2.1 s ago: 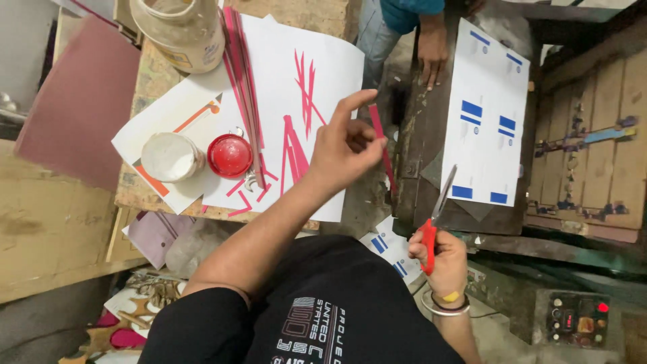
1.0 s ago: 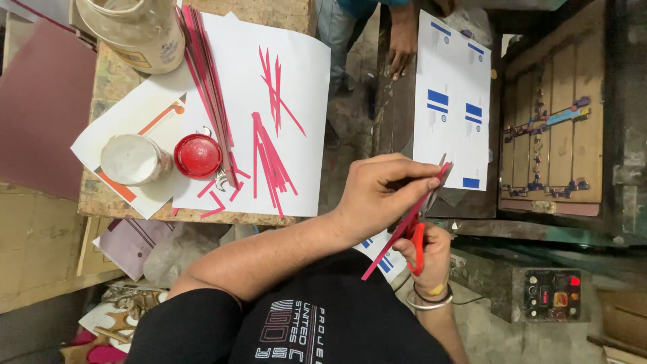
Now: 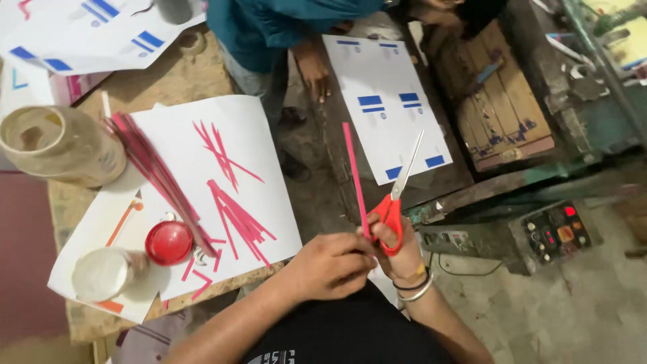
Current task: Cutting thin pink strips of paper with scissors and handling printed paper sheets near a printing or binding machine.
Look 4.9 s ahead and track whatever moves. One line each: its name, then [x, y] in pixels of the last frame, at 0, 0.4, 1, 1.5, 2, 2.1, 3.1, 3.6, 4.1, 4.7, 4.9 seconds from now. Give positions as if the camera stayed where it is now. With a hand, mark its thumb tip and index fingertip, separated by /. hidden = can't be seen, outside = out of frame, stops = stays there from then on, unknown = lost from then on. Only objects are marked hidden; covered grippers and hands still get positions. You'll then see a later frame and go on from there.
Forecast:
red-handled scissors: [395, 197] [368, 233] [386, 227] [383, 225] [409, 221] [402, 218] [381, 226] [376, 230] [377, 232] [373, 204] [354, 221]
thin pink paper strip: [356, 182] [346, 216] [331, 241] [327, 227] [281, 182] [216, 152] [216, 152] [216, 152] [216, 152] hidden hidden
thin pink paper strip: hidden hidden hidden hidden hidden hidden [290, 188] [352, 229] [354, 233] [342, 205] [324, 212]
left hand: [367, 273]/[371, 266] [347, 192]/[335, 161] [369, 197]/[371, 179] [366, 195]/[365, 177] [283, 148]/[277, 140] [237, 156]/[227, 151] [284, 165]/[285, 160] [357, 195]/[356, 172] [359, 201]/[357, 178] [357, 275]/[368, 265] [333, 226]/[322, 196]
right hand: [381, 227]/[373, 223] [353, 245]/[356, 239] [376, 267]/[376, 254] [368, 256]/[372, 251] [388, 248]/[392, 246] [389, 245]/[392, 244] [368, 257]/[372, 252] [363, 265]/[365, 251] [359, 261]/[366, 258] [355, 233]/[354, 234] [340, 248]/[345, 246]

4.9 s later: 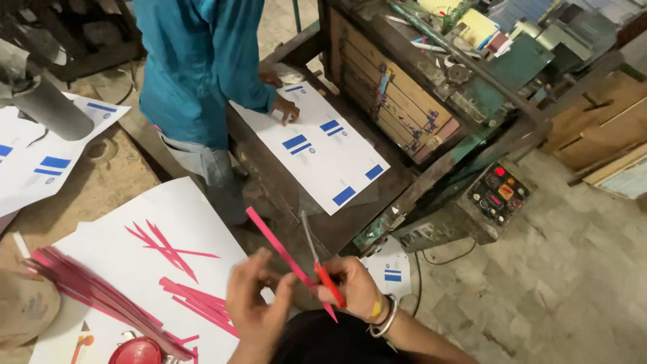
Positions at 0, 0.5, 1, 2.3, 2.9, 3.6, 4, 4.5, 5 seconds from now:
red-handled scissors: [318, 263] [361, 265] [351, 266] [384, 246] [375, 250] [363, 255] [339, 253] [330, 265] [331, 257]
thin pink paper strip: [292, 264] [329, 270] [326, 281] [190, 256] stops
thin pink paper strip: hidden hidden hidden hidden hidden hidden [258, 280] [281, 307] [285, 284]
left hand: [292, 277]/[271, 254] [290, 242]/[275, 222] [302, 252]/[299, 236] [184, 235]/[174, 234] [210, 276]/[201, 283] [183, 267]/[150, 260] [241, 240]/[229, 218] [270, 261]/[262, 242] [276, 248]/[265, 232]
right hand: [314, 294]/[318, 290] [350, 295]/[355, 287] [351, 308]/[351, 289] [380, 276]/[383, 273] [374, 279]/[379, 277] [363, 283]/[368, 280] [344, 290]/[344, 281] [330, 305]/[330, 289] [331, 288]/[333, 283]

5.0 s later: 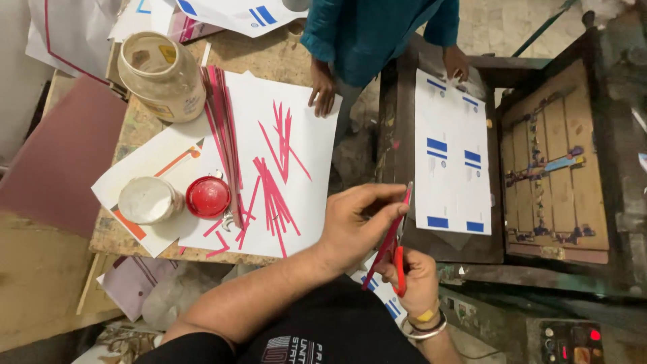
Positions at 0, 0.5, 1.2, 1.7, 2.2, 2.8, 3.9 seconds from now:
red-handled scissors: [399, 243] [435, 229] [398, 240] [398, 240] [397, 239] [391, 230] [345, 209]
thin pink paper strip: [386, 241] [388, 202] [387, 241] [384, 242] [383, 246] [380, 228] [273, 192]
left hand: [402, 207]/[403, 187] [391, 270]/[398, 258] [393, 199]/[396, 184] [389, 198]/[393, 183] [391, 202]/[394, 187] [366, 196]/[370, 179] [229, 163]/[224, 157]
right hand: [380, 265]/[382, 262] [399, 248]/[403, 245] [384, 276]/[385, 264] [381, 276]/[386, 262] [377, 264]/[382, 264] [370, 254]/[372, 255] [329, 231]/[332, 233]

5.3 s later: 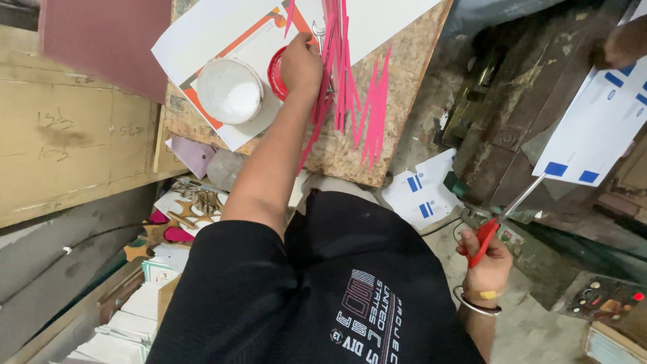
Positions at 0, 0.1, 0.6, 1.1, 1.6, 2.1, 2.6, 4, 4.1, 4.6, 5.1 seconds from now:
left hand: [314, 45]/[308, 35] [316, 41]/[310, 32] [331, 61]/[328, 49] [381, 73]/[376, 63] [334, 99]/[325, 92] [341, 111]/[336, 101] [343, 65]/[340, 58] [347, 72]/[340, 68] [350, 70]/[344, 72] [349, 93]/[350, 84] [337, 85]/[332, 83]

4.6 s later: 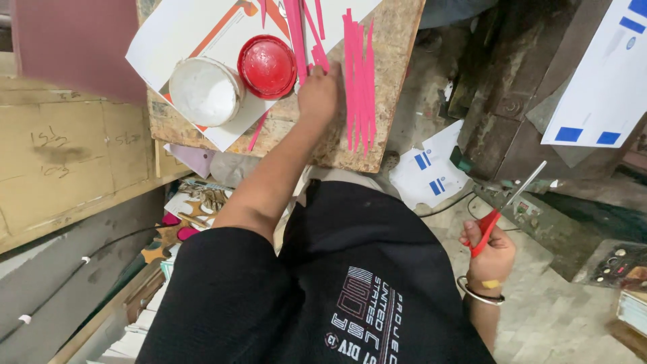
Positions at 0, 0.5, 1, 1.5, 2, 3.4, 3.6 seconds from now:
red-handled scissors: [499, 211] [495, 203] [494, 204] [497, 205] [488, 218] [580, 255] [603, 256]
left hand: [330, 79]/[330, 70] [317, 71]/[312, 70] [309, 63]/[307, 64] [304, 70]/[297, 74] [321, 101]/[301, 93] [344, 157]/[327, 152] [349, 154]/[331, 148]
right hand: [470, 223]/[469, 225] [465, 218]/[465, 221] [464, 219]/[463, 222] [467, 220]/[467, 222] [470, 231]/[471, 236] [568, 251]/[566, 259] [585, 249]/[578, 256]

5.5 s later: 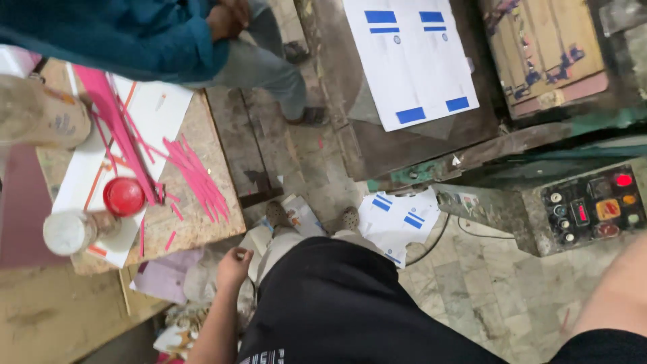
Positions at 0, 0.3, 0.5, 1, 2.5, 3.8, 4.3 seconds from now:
red-handled scissors: hidden hidden hidden [610, 161] [386, 218] [335, 176] [314, 199]
thin pink paper strip: hidden hidden hidden hidden hidden [234, 172] [236, 222]
left hand: [251, 252]/[244, 253] [247, 246]/[240, 247] [248, 243]/[242, 245] [251, 238]/[246, 237] [201, 145]/[195, 139] [212, 140]/[208, 130] [229, 185]/[233, 169]

